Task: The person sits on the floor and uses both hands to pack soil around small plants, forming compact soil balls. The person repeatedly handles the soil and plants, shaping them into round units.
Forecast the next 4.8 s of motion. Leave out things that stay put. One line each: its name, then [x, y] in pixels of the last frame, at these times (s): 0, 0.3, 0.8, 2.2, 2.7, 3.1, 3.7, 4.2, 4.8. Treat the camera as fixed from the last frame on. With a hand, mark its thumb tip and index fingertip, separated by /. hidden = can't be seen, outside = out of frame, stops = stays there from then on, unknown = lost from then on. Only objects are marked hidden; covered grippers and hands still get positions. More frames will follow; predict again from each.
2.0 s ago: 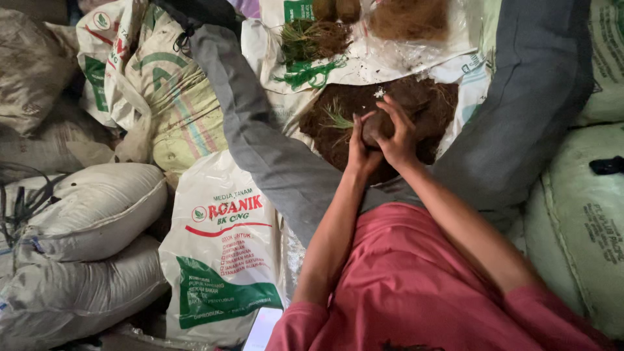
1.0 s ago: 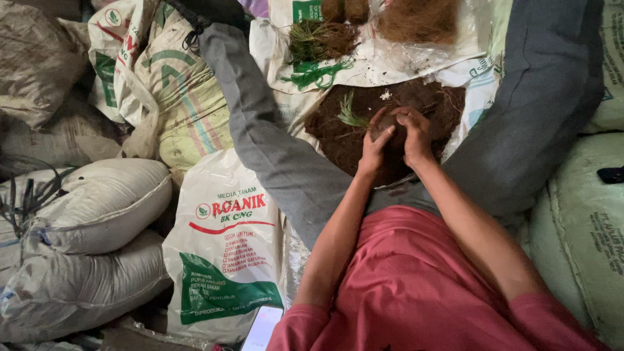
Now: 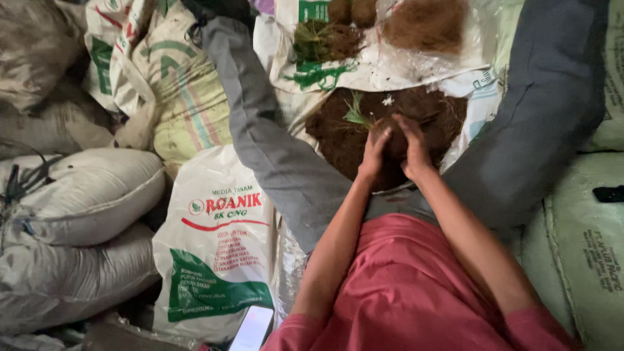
soil ball with small green plant: [394, 140] [388, 149] [386, 149] [402, 156] [401, 153] [402, 153] [400, 155] stops
left hand: [387, 133]/[385, 119] [374, 135]/[384, 128] [383, 143]/[379, 130] [390, 144]/[391, 140] [391, 143]/[388, 134] [393, 145]/[389, 136] [390, 147]/[386, 136] [382, 145]/[394, 142] [385, 147]/[374, 132]
right hand: [406, 125]/[398, 120] [392, 136]/[392, 132] [396, 133]/[388, 129] [418, 137]/[411, 138] [411, 140]/[405, 138] [413, 139]/[405, 137] [405, 142]/[398, 137] stops

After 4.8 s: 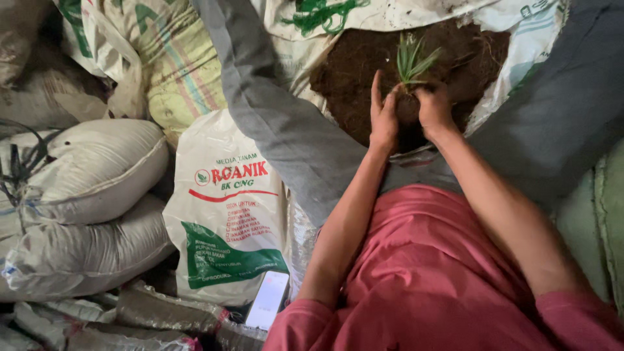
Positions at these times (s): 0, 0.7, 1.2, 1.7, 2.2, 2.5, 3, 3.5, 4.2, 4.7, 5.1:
soil ball with small green plant: [408, 107] [408, 101] [404, 104] [405, 100] [404, 102] [407, 100] [399, 99] [401, 98] [397, 99] [388, 94] [394, 91]
left hand: [394, 92]/[381, 72] [392, 86]/[399, 80] [392, 88]/[400, 81] [389, 85]/[393, 78] [392, 87]/[373, 75] [397, 83]/[384, 74] [375, 77]/[368, 69] [390, 83]/[383, 73] [381, 82]/[381, 70] [370, 79]/[383, 70] [373, 80]/[391, 71]
right hand: [414, 85]/[407, 81] [420, 83]/[408, 82] [418, 83]/[408, 79] [417, 81]/[414, 74] [412, 79]/[403, 76] [418, 75]/[404, 73] [407, 78]/[393, 77] [412, 74]/[397, 75] [409, 76]/[398, 70] [380, 103]/[382, 75] [390, 88]/[395, 68]

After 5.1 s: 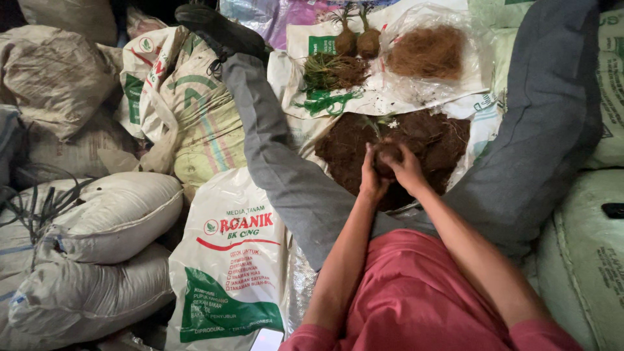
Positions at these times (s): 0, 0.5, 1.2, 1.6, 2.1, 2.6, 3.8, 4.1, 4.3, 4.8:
soil ball with small green plant: [387, 159] [386, 157] [387, 156] [390, 152] [390, 152] [387, 153] [387, 157] [386, 156] [387, 158] [398, 152]
right hand: [384, 156]/[387, 142] [377, 164]/[388, 142] [376, 164]/[383, 143] [379, 159]/[388, 137] [378, 160]/[389, 136] [377, 165]/[391, 137] [376, 162]/[382, 141] [376, 164]/[385, 137] [376, 163]/[383, 142] [395, 148]/[396, 139]

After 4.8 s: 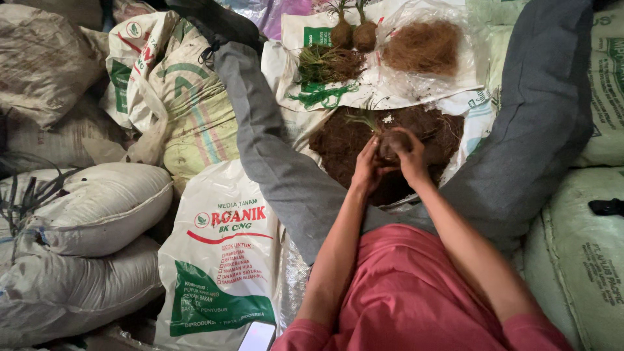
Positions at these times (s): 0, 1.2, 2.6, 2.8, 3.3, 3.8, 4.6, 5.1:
soil ball with small green plant: [393, 146] [381, 150] [381, 154] [380, 155] [384, 157] stops
left hand: [374, 142]/[380, 133] [361, 137]/[377, 130] [372, 143]/[379, 137] [370, 144]/[377, 135] [378, 146]/[380, 134] [373, 144]/[379, 138] [368, 146]/[380, 144] [375, 146]/[379, 134]
right hand: [390, 142]/[392, 132] [390, 145]/[389, 137] [377, 148]/[383, 139] [381, 146]/[382, 138] [385, 145]/[384, 140] [382, 147]/[384, 142] [379, 150]/[382, 141] [390, 142]/[388, 141]

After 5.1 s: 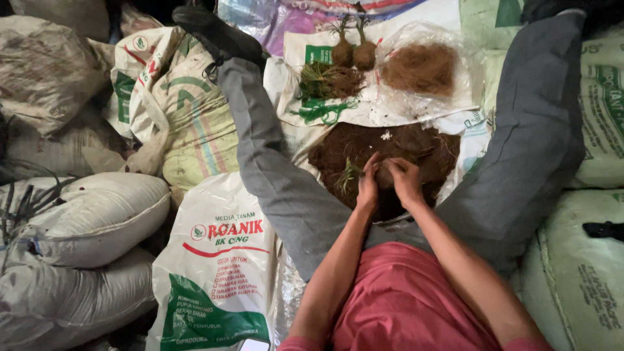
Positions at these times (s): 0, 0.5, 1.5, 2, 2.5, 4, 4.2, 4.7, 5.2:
left hand: [374, 164]/[378, 153] [351, 158]/[371, 154] [364, 156]/[377, 153] [372, 158]/[380, 157] [371, 154]/[372, 155] [372, 154]/[372, 144] [384, 158]/[376, 142] [372, 154]/[376, 147] [368, 153]/[374, 145]
right hand: [389, 162]/[386, 160] [367, 174]/[376, 158] [365, 175]/[369, 160] [380, 163]/[381, 154] [383, 162]/[377, 159] [393, 156]/[385, 153] stops

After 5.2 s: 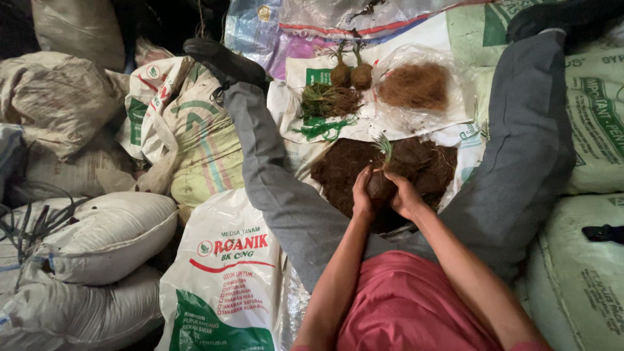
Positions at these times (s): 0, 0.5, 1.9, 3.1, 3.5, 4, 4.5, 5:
left hand: [367, 173]/[373, 164] [383, 176]/[366, 159] [382, 175]/[374, 165] [371, 172]/[372, 165] [377, 171]/[375, 164] [372, 171]/[372, 162] [367, 169]/[369, 165] [377, 172]/[368, 163]

